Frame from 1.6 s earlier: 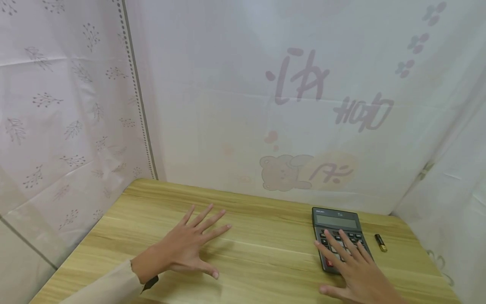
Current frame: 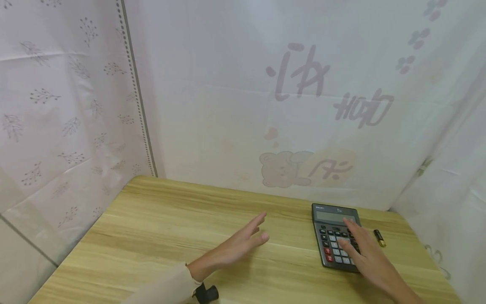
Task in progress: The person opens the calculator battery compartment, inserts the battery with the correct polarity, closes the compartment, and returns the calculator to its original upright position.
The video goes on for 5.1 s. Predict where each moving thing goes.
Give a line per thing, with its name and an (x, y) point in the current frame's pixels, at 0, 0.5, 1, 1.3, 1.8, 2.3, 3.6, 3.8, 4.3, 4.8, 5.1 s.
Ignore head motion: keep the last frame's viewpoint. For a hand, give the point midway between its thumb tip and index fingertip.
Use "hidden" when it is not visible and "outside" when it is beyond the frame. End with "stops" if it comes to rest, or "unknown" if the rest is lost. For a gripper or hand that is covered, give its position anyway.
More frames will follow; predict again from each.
black desktop calculator: (343, 237) (343, 237) (343, 237) (343, 237) (343, 237) (343, 237) (334, 239) (330, 239) (323, 241) (318, 242) (313, 243)
left hand: (275, 220) (291, 219) (308, 226) (316, 228) (330, 236) (332, 237) (318, 236) (315, 234) (306, 234) (299, 236) (294, 237)
right hand: (349, 227) (371, 220) (378, 218) (375, 218) (371, 219) unknown

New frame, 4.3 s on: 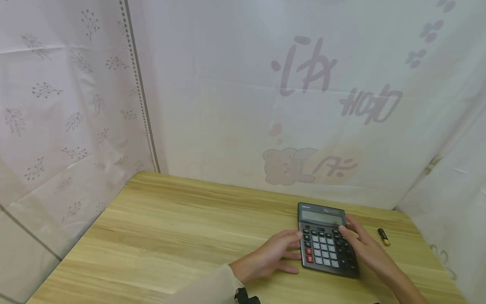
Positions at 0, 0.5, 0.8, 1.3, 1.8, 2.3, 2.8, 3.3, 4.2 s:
black desktop calculator: (327, 239) (321, 240) (317, 241) (309, 243) (302, 244) (295, 245) (291, 245) (286, 246) (285, 247)
left hand: (310, 232) (302, 234) (297, 235) (286, 237) (279, 237) (271, 238) (265, 240) (262, 242) (264, 248)
right hand: (352, 218) (346, 219) (342, 220) (335, 224) (329, 226) (324, 226) (320, 227) (316, 227) (316, 228)

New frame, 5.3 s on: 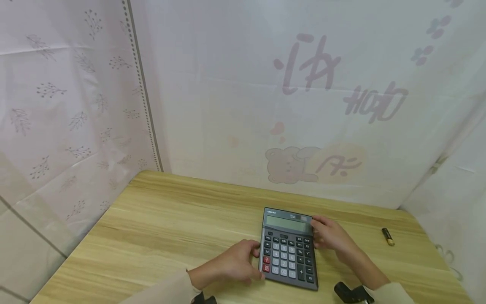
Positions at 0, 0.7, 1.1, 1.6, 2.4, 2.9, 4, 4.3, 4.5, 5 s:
black desktop calculator: (289, 247) (289, 247) (289, 247) (289, 245) (285, 241) (283, 236) (281, 231) stops
left hand: (270, 262) (270, 260) (270, 263) (270, 262) (268, 256) (266, 253) (267, 248) stops
right hand: (319, 218) (317, 220) (317, 222) (317, 221) (317, 216) (315, 212) (317, 203) (318, 203) stops

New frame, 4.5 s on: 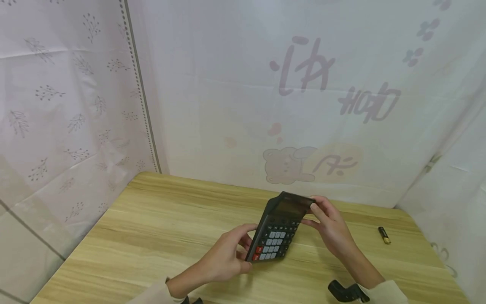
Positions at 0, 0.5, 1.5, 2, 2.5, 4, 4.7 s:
black desktop calculator: (278, 230) (278, 230) (280, 232) (281, 232) (282, 233) (286, 240) (282, 251)
left hand: (264, 246) (265, 245) (266, 248) (270, 252) (272, 254) (263, 257) (259, 259)
right hand: (316, 202) (318, 202) (326, 204) (323, 203) (326, 207) (321, 220) (319, 229)

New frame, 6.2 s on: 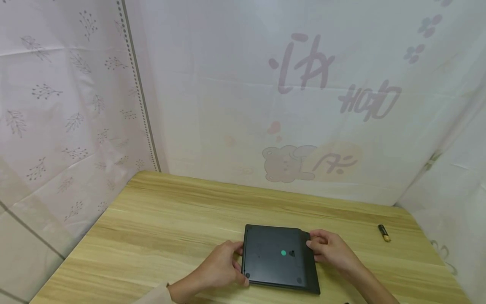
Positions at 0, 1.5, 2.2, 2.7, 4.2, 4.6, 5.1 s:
left hand: (255, 262) (253, 263) (254, 263) (254, 263) (254, 262) (259, 252) (268, 245)
right hand: (315, 237) (316, 239) (315, 240) (314, 240) (315, 239) (314, 239) (302, 253)

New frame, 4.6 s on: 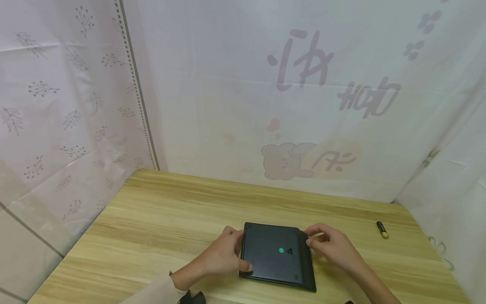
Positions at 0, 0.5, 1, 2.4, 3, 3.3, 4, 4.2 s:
left hand: (258, 249) (267, 242) (276, 250) unknown
right hand: (312, 237) (301, 251) (295, 254) (298, 252) (297, 252) (297, 252) (296, 254) (297, 256)

